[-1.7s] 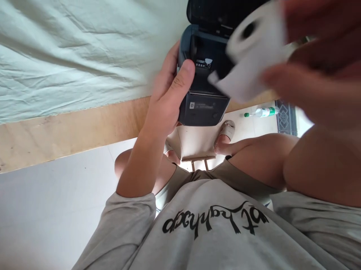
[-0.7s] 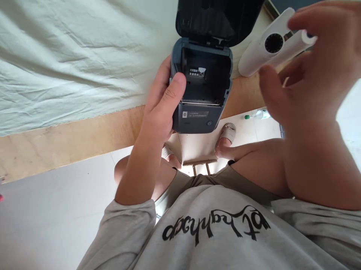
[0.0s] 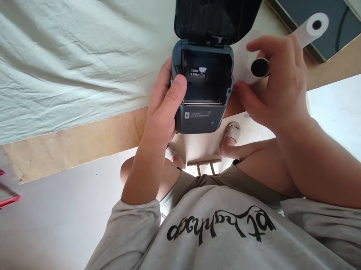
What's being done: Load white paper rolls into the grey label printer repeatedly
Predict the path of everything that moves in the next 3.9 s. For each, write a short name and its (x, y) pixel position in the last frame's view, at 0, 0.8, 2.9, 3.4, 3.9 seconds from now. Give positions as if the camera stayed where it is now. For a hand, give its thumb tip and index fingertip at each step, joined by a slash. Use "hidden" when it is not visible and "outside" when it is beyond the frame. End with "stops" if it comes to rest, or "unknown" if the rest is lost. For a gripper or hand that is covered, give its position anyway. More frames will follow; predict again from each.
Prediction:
grey label printer: (203, 81) (204, 83) (206, 88) (204, 88) (204, 82)
white paper roll with wide black core: (254, 67) (254, 69) (210, 113) (200, 122) (202, 120)
left hand: (178, 77)/(194, 51) (180, 70)/(200, 60) (201, 118)/(184, 49) (196, 91)/(196, 74) (175, 70)/(194, 60)
right hand: (245, 90)/(248, 49) (255, 88)/(256, 41) (289, 41)/outside (218, 98)/(218, 45) (218, 101)/(221, 34)

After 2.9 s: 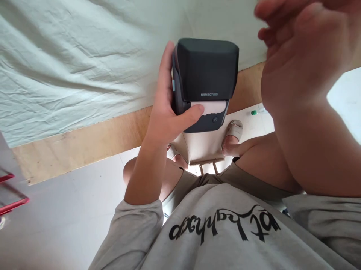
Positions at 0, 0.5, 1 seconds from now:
white paper roll with wide black core: (210, 107) (200, 116) (201, 114)
left hand: (201, 114)/(182, 46) (195, 87)/(194, 71) (174, 66)/(192, 56)
right hand: (288, 32)/outside (217, 93)/(216, 41) (217, 97)/(219, 30)

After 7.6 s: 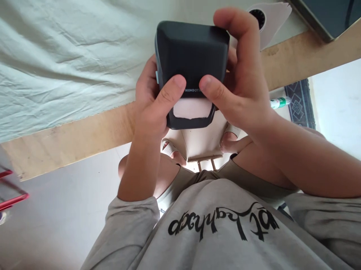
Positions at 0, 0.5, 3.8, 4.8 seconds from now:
grey label printer: (191, 75) (189, 64) (190, 68) (189, 72)
white paper roll with small core: (192, 108) (192, 102) (309, 7) (309, 7)
white paper roll with wide black core: (266, 22) (266, 22) (266, 22) (235, 64)
left hand: (179, 76)/(183, 60) (145, 55)/(179, 30) (160, 48)/(183, 49) (158, 55)/(176, 52)
right hand: (203, 86)/(214, 20) (200, 86)/(212, 11) (253, 63)/(260, 33) (228, 87)/(234, 39)

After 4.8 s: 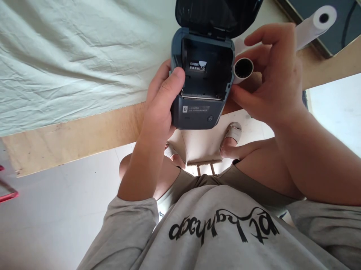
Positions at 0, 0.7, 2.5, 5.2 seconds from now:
white paper roll with wide black core: (246, 72) (251, 64) (208, 90) (209, 87)
left hand: (177, 60)/(192, 58) (175, 65)/(193, 61) (200, 110)/(194, 60) (189, 67)/(207, 70)
right hand: (235, 93)/(243, 50) (242, 84)/(247, 40) (257, 65)/(278, 4) unknown

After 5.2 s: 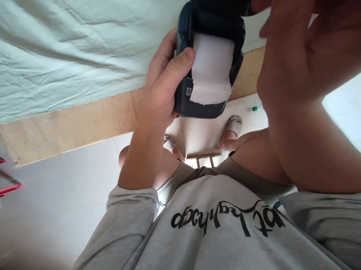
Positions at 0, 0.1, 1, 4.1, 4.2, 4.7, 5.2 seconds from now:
grey label printer: (209, 59) (211, 58) (212, 62) (217, 64) (218, 64) (210, 58) (205, 46)
white paper roll with small core: hidden hidden hidden (216, 95) (217, 95) (207, 100) (205, 91)
white paper roll with wide black core: (212, 64) (214, 64) (290, 8) (280, 24) stops
left hand: (190, 38)/(211, 44) (192, 37)/(208, 39) (192, 43)/(202, 17) (203, 95)/(198, 10) (205, 97)/(199, 10) (216, 68)/(192, 30) unknown

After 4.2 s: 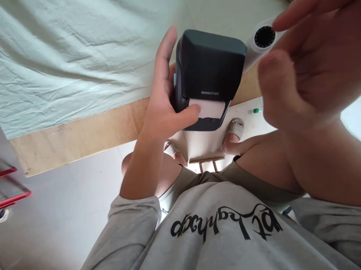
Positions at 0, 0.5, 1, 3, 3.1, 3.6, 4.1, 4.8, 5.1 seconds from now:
grey label printer: (209, 79) (201, 74) (197, 62) (203, 73) (194, 69) (195, 62) stops
white paper roll with small core: (209, 108) (196, 114) (197, 105) (212, 87) hidden hidden hidden (324, 12) (324, 12)
white paper roll with wide black core: (260, 43) (260, 43) (260, 43) (260, 43) (260, 43) (260, 43) (260, 43) (246, 64) (247, 64)
left hand: (199, 109)/(187, 34) (204, 86)/(182, 51) unknown

